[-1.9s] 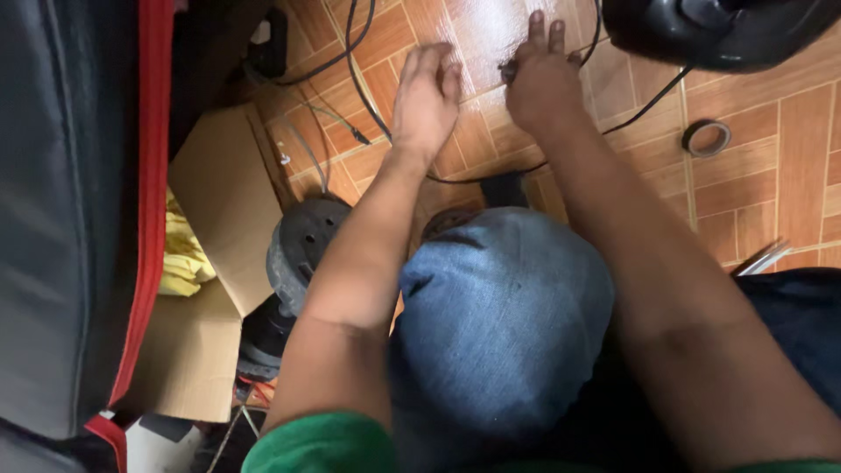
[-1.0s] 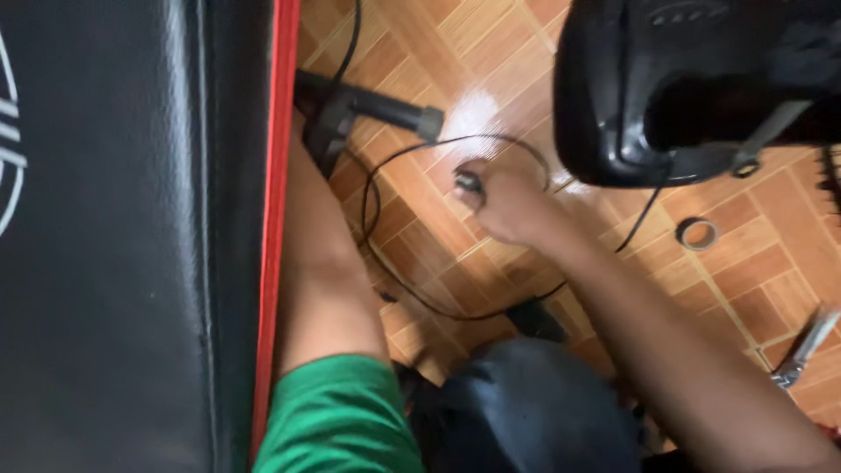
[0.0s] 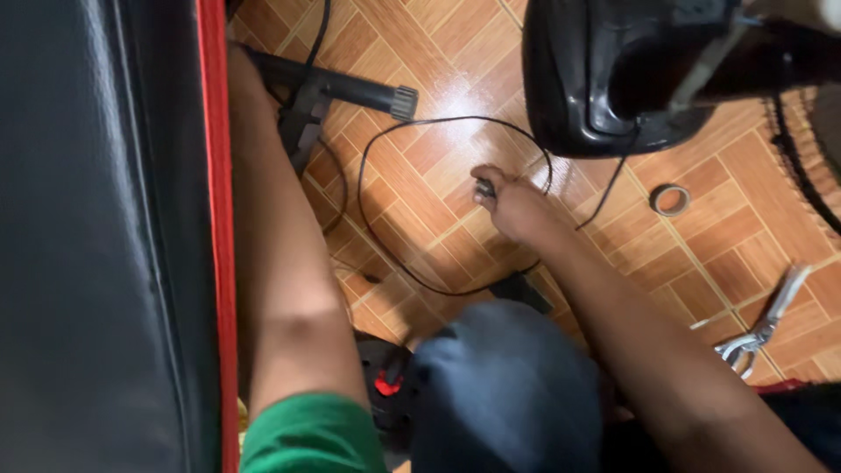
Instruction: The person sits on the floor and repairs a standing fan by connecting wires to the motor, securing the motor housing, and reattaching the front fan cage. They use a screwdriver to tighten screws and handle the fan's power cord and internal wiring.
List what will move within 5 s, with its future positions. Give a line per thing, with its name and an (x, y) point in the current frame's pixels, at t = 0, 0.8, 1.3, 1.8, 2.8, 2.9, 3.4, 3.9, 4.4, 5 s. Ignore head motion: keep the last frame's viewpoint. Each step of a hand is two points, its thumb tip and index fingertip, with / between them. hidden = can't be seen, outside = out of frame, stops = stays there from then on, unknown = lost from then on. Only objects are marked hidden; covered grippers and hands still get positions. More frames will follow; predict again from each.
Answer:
black fan power cord with plug: (485, 189) (584, 161) (542, 197) (518, 152) (535, 116) (538, 115) (536, 116) (531, 114) (508, 99) (573, 93)
orange and white outlet box: hidden (470, 139) (484, 178) (463, 165) (484, 128) (488, 127) (492, 125) (485, 122) (477, 110) (483, 128)
left hand: (257, 11)/(227, 14) (415, 54)/(458, 57) (462, 106)/(460, 89) (456, 90)/(430, 88) (494, 50)/(439, 65) (497, 49)/(442, 64) (499, 50)/(444, 66) (486, 47)/(442, 63) (443, 73)/(435, 89) (453, 96)/(437, 107)
right hand: (476, 191)/(478, 171) (589, 177)/(589, 144) (546, 213)/(551, 185) (572, 114)/(521, 132) (549, 62)/outside (550, 66)/outside (549, 72)/outside (548, 70)/outside (500, 119)/(495, 90) (557, 89)/(571, 83)

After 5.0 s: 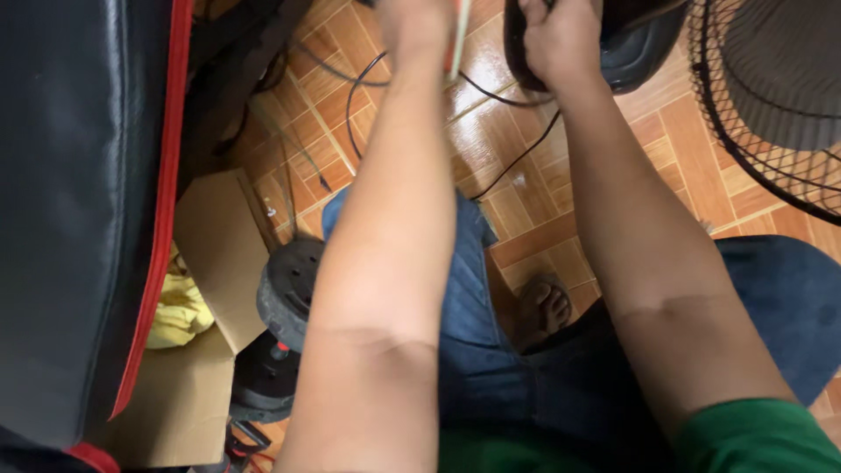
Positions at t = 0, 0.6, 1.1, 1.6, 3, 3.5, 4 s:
black fan power cord with plug: (541, 5) (525, 78) (520, 113) (521, 112) (485, 96) hidden hidden
left hand: outside (474, 23)/(453, 16) (393, 133)/(392, 123) (287, 165)/(275, 155) (103, 244)/(119, 242) unknown
right hand: outside (515, 87)/(524, 76) (512, 123)/(523, 115) (514, 124)/(526, 116) (477, 111)/(498, 94) unknown

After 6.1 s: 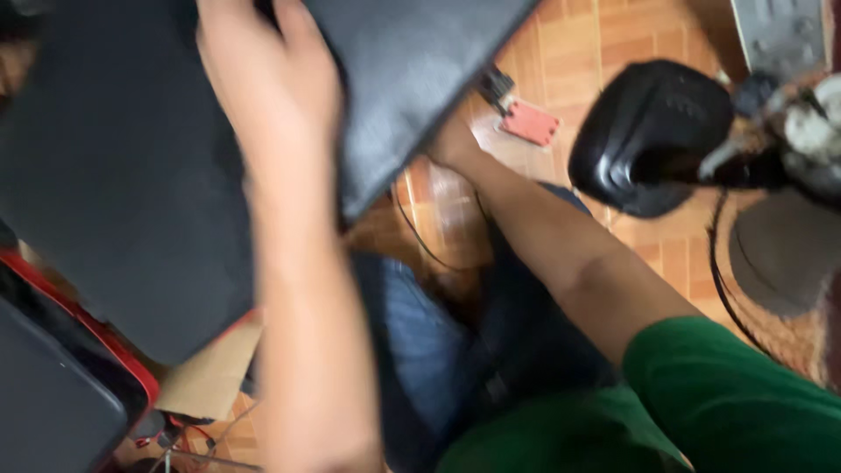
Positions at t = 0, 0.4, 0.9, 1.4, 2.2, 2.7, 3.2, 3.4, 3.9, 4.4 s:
red and black work light: hidden hidden hidden hidden outside outside (533, 30) (553, 49) (550, 73) hidden
left hand: (300, 28)/(292, 28) (423, 169)/(431, 173) (408, 153)/(411, 154) (427, 154)/(426, 149) outside (507, 147)/(512, 139) (424, 115)/(426, 106) (423, 122)/(425, 111) (404, 154)/(403, 146) (417, 194)/(417, 183)
right hand: (413, 122)/(412, 108) (407, 124)/(403, 112) (418, 120)/(412, 109) (512, 74)/(520, 54) outside unknown

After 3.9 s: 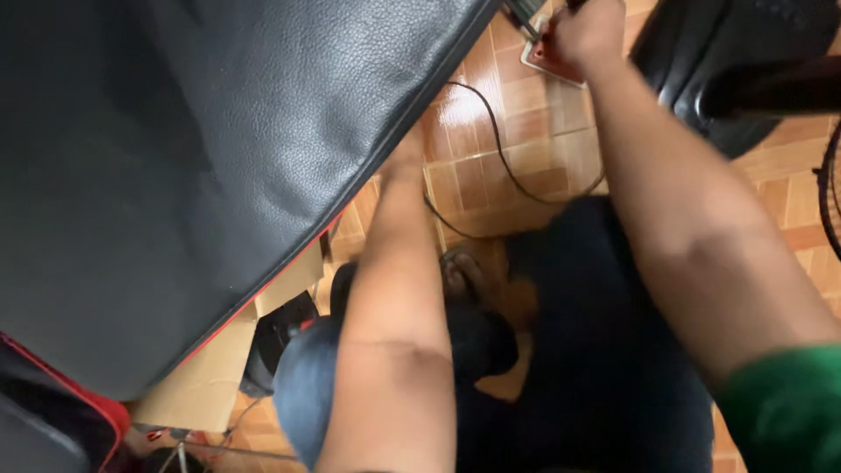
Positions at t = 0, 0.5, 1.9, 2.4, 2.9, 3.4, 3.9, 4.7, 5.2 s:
red and black work light: (573, 7) hidden outside stops
left hand: (402, 117)/(400, 109) (420, 166)/(419, 153) (392, 169)/(383, 156) (396, 114)/(388, 103) (410, 93)/(401, 85) (402, 104)/(392, 97) (408, 105)/(397, 98) (406, 104)/(395, 99) (427, 106)/(416, 100)
right hand: (565, 6)/(572, 1) (406, 117)/(413, 104) (449, 129)/(445, 105) (437, 89)/(429, 91) (438, 111)/(444, 93) (431, 99)/(439, 92) (557, 147)/(574, 145) (454, 104)/(458, 85) (447, 105)/(450, 86)

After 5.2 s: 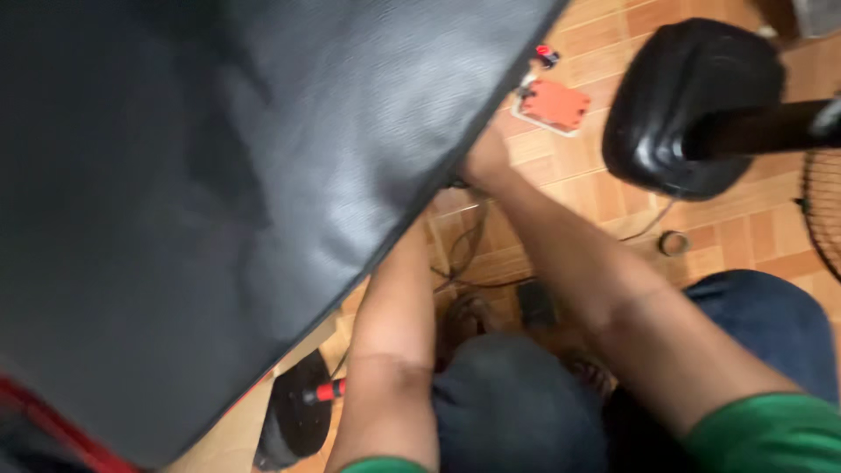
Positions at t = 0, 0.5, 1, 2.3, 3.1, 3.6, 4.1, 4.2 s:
left hand: (425, 151)/(413, 145) (578, 115)/(557, 99) (800, 103)/(768, 98) outside outside outside outside outside
right hand: (445, 149)/(446, 131) (520, 159)/(517, 150) (708, 169)/(709, 158) outside outside outside outside outside

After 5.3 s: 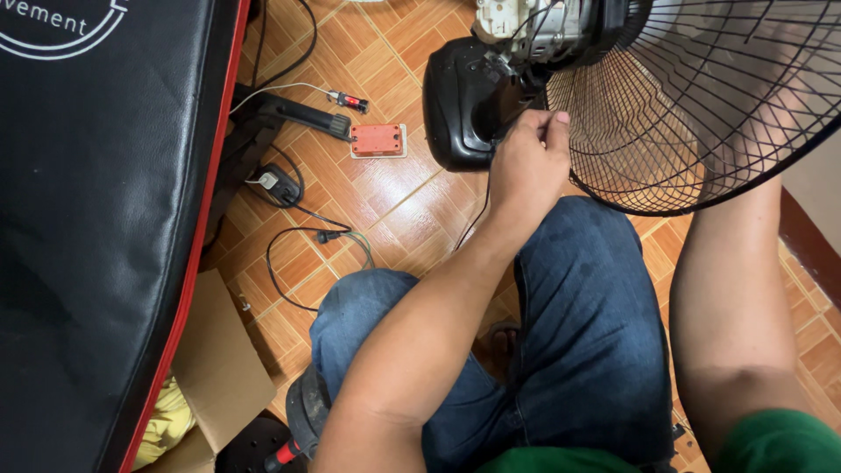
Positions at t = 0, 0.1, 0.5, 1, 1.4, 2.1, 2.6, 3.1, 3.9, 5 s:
black fan power cord with plug: hidden hidden hidden hidden hidden hidden hidden (452, 132) (447, 149) (448, 149)
left hand: (563, 113)/(553, 120) (563, 113)/(553, 120) (564, 112)/(554, 122) (564, 135)/(560, 138) (520, 186)/(505, 171) (454, 171)/(444, 160) (407, 114)/(397, 99) (356, 99)/(353, 91) (394, 92)/(389, 88) (405, 95)/(402, 88)
right hand: (783, 40)/(753, 2) (779, 46)/(749, 9) (767, 58)/(740, 23) (760, 59)/(737, 27) (540, 208)/(541, 203) (446, 87)/(481, 55) (415, 127)/(435, 113) (432, 135)/(435, 109) (432, 155)/(434, 133) (434, 157)/(433, 139)

